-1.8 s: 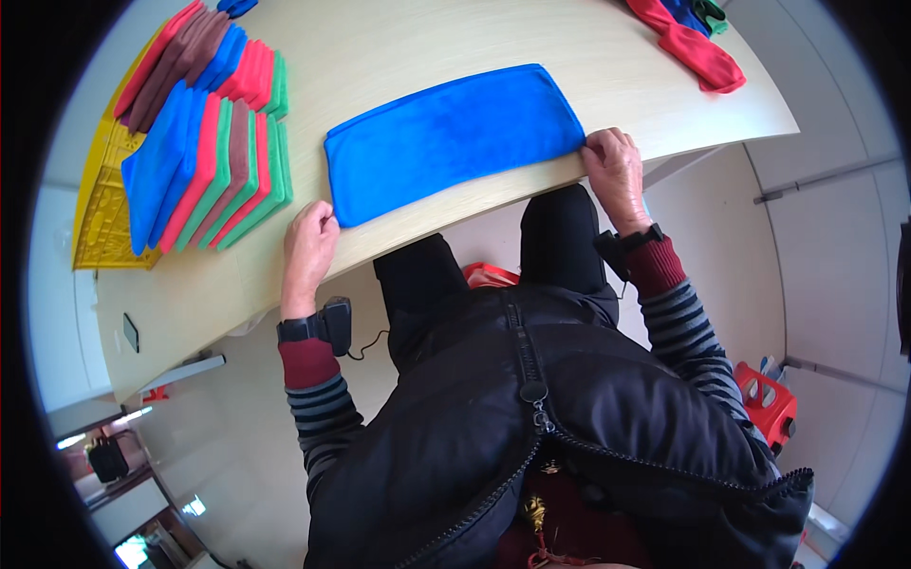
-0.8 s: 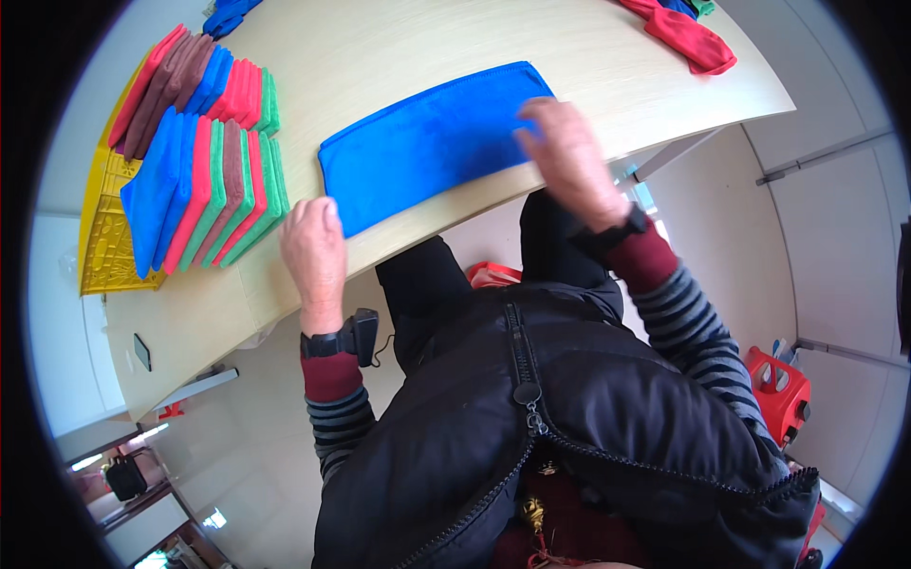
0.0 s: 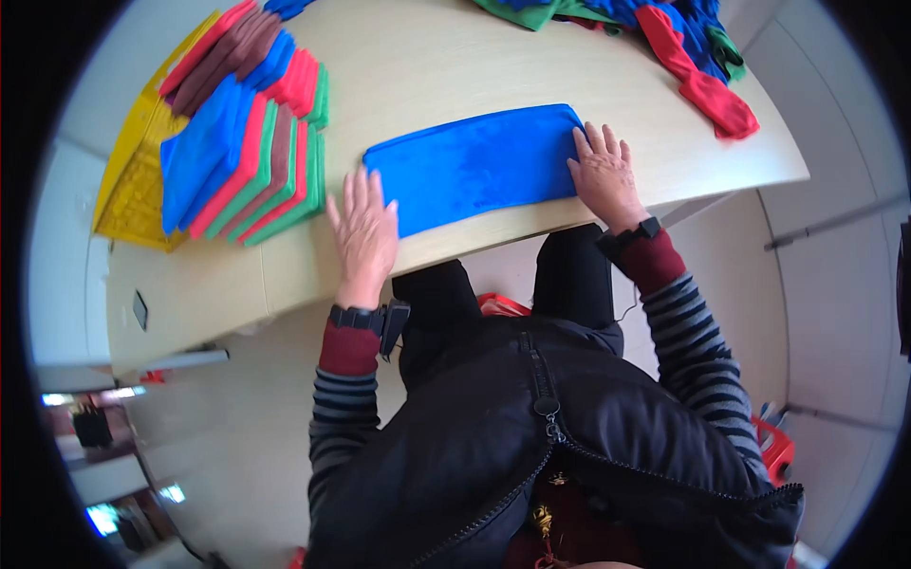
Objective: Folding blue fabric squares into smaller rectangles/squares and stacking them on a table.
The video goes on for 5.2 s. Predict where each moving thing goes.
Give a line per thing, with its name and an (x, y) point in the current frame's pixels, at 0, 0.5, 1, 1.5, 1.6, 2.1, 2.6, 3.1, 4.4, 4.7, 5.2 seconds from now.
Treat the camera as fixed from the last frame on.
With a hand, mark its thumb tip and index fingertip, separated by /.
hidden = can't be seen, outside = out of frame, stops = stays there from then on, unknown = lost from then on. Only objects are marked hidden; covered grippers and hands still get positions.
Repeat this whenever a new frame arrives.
blue microfiber cloth: (480, 165) (480, 165) (480, 165) (480, 165) (480, 165) (471, 175) (486, 163) (510, 164) (502, 164) stops
left hand: (397, 203)/(377, 171) (443, 183)/(428, 150) (487, 195)/(478, 160) (397, 195)/(372, 194) (392, 189)/(368, 195) (363, 199)/(368, 183) (416, 115)/(419, 112) (521, 134)/(508, 139) (483, 186)/(474, 149) (486, 190)/(476, 151) unknown
right hand: (558, 160)/(566, 125) (528, 174)/(529, 139) (549, 158)/(550, 124) (528, 180)/(536, 140) (491, 201)/(502, 149) (451, 244)/(465, 179) (443, 251)/(452, 191) (462, 274)/(465, 231) (546, 170)/(562, 144) (535, 164)/(554, 145) (544, 171)/(562, 160)

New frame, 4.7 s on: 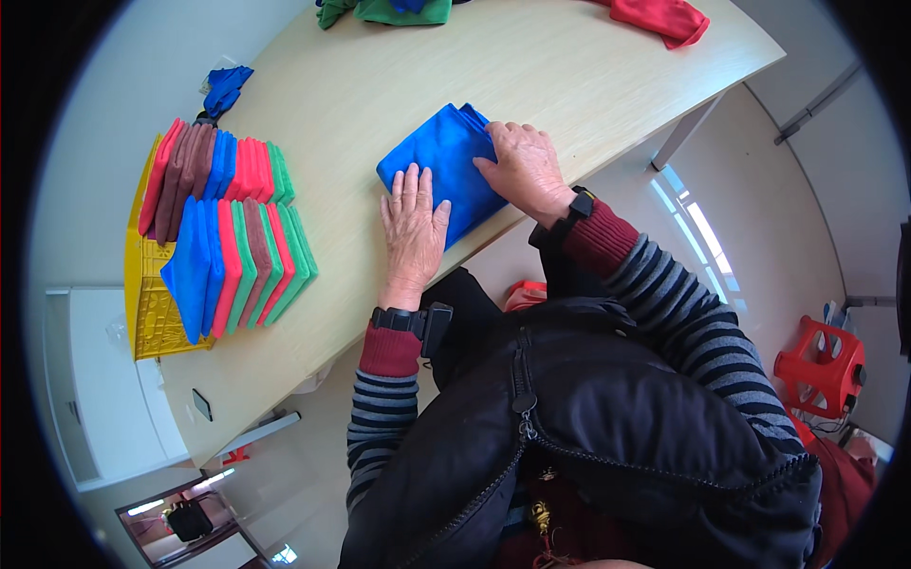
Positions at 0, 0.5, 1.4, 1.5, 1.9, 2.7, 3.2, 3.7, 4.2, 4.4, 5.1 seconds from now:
right hand: (481, 159)/(493, 133) (493, 162)/(507, 144) (510, 163)/(515, 153) (512, 164)/(517, 154) (503, 165)/(511, 156) (412, 206)/(414, 163) (482, 157)/(486, 119) (447, 166)/(444, 126) (448, 161)/(448, 122) (449, 177)/(448, 134) (453, 192)/(451, 148)

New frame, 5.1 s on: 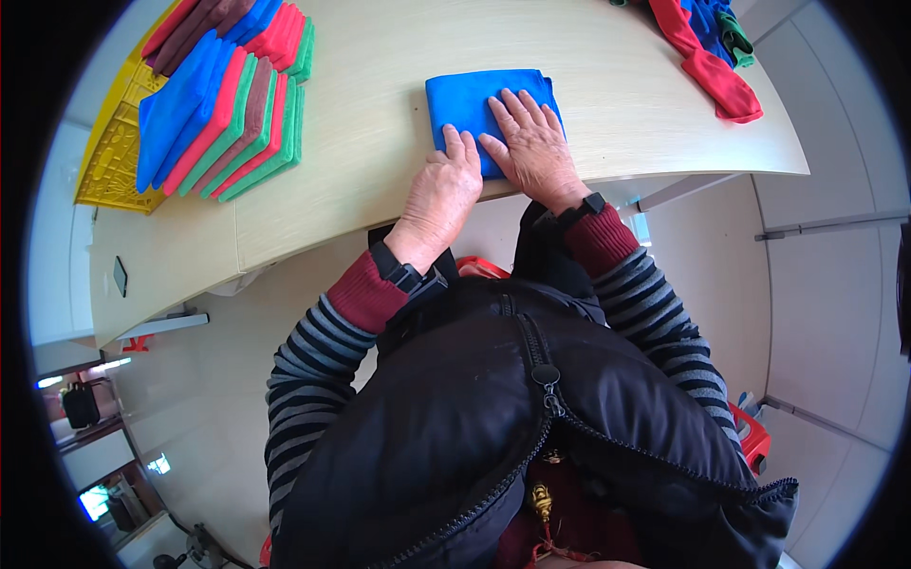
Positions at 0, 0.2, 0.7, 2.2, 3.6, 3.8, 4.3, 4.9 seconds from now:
blue microfiber cloth: (492, 124) (492, 124) (492, 124) (474, 128) (490, 130) (486, 128) (444, 139) (439, 140)
left hand: (449, 169)/(458, 132) (443, 175)/(457, 135) (431, 157)/(432, 120) (472, 199)/(479, 165) (486, 100)/(489, 70) (477, 94)/(480, 68) (416, 113)/(405, 85) (442, 140)/(434, 104)

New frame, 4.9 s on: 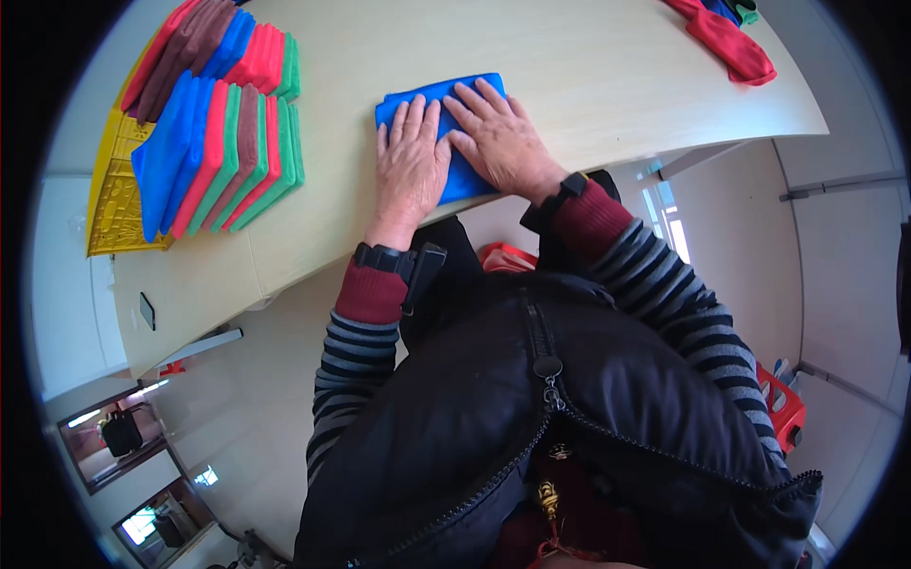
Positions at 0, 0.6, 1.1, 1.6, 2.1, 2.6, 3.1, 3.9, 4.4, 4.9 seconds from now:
left hand: (448, 142)/(434, 106) (461, 155)/(445, 113) (444, 168)/(428, 128) (399, 172)/(377, 141) (447, 127)/(425, 97) (445, 132)/(420, 99) (420, 151)/(389, 120) unknown
right hand: (452, 138)/(452, 100) (450, 132)/(459, 85) (466, 155)/(465, 114) (486, 152)/(487, 111) (433, 152)/(434, 105) (435, 151)/(440, 104) (448, 162)/(454, 113) unknown

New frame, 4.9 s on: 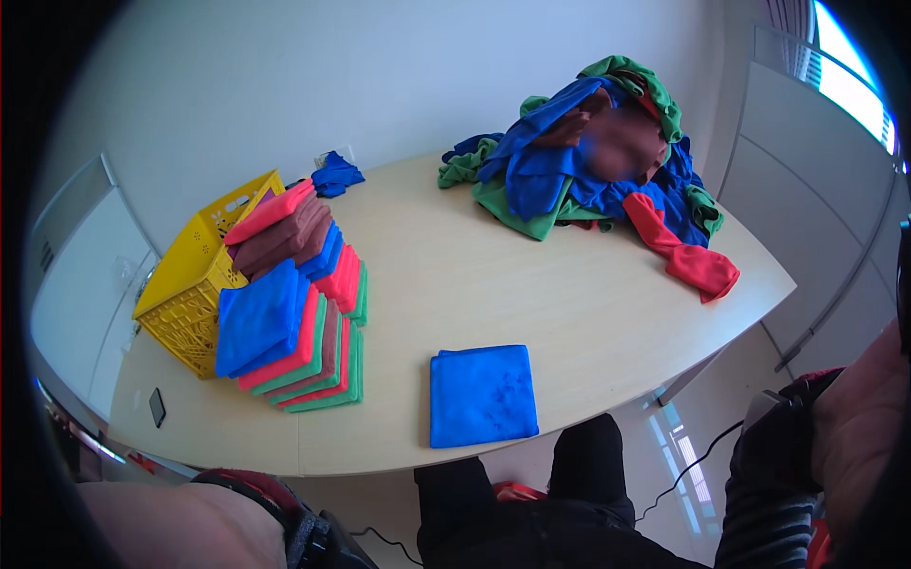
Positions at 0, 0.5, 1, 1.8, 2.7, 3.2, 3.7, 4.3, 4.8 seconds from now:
left hand: outside outside outside outside (463, 395)/(460, 370) (479, 399)/(463, 368) (472, 435)/(476, 410) (458, 406)/(443, 377) (458, 409)/(439, 378)
right hand: (837, 386)/(891, 335) (758, 349)/(816, 236) (473, 414)/(465, 376) unknown

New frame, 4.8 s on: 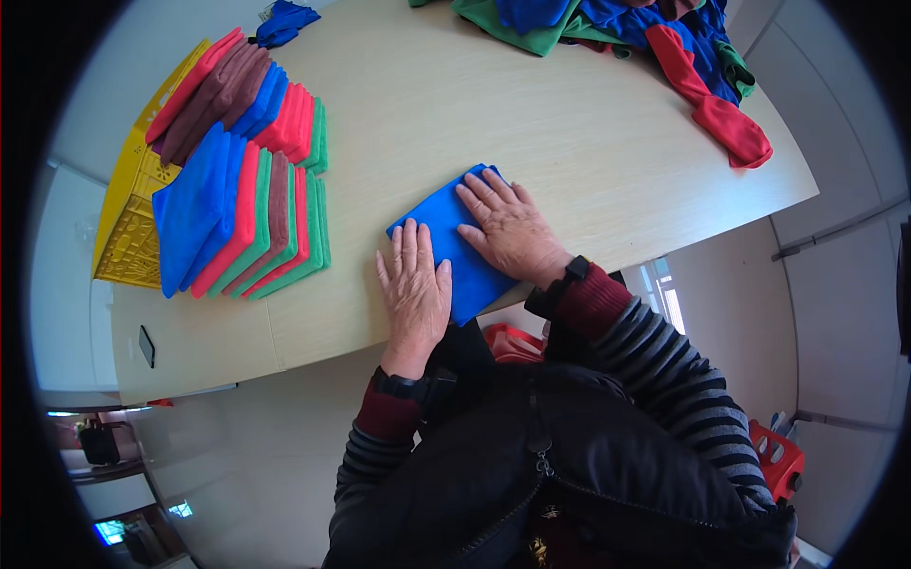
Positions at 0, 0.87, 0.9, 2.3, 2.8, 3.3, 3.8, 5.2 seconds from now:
left hand: (445, 262)/(419, 225) (455, 281)/(428, 245) (454, 282)/(427, 244) (452, 295)/(436, 257) (449, 264)/(419, 228) (447, 269)/(417, 233) (472, 292)/(446, 248) unknown
right hand: (462, 230)/(464, 188) (444, 263)/(436, 215) (448, 259)/(441, 212) (507, 227)/(507, 187) (440, 255)/(429, 212) unknown

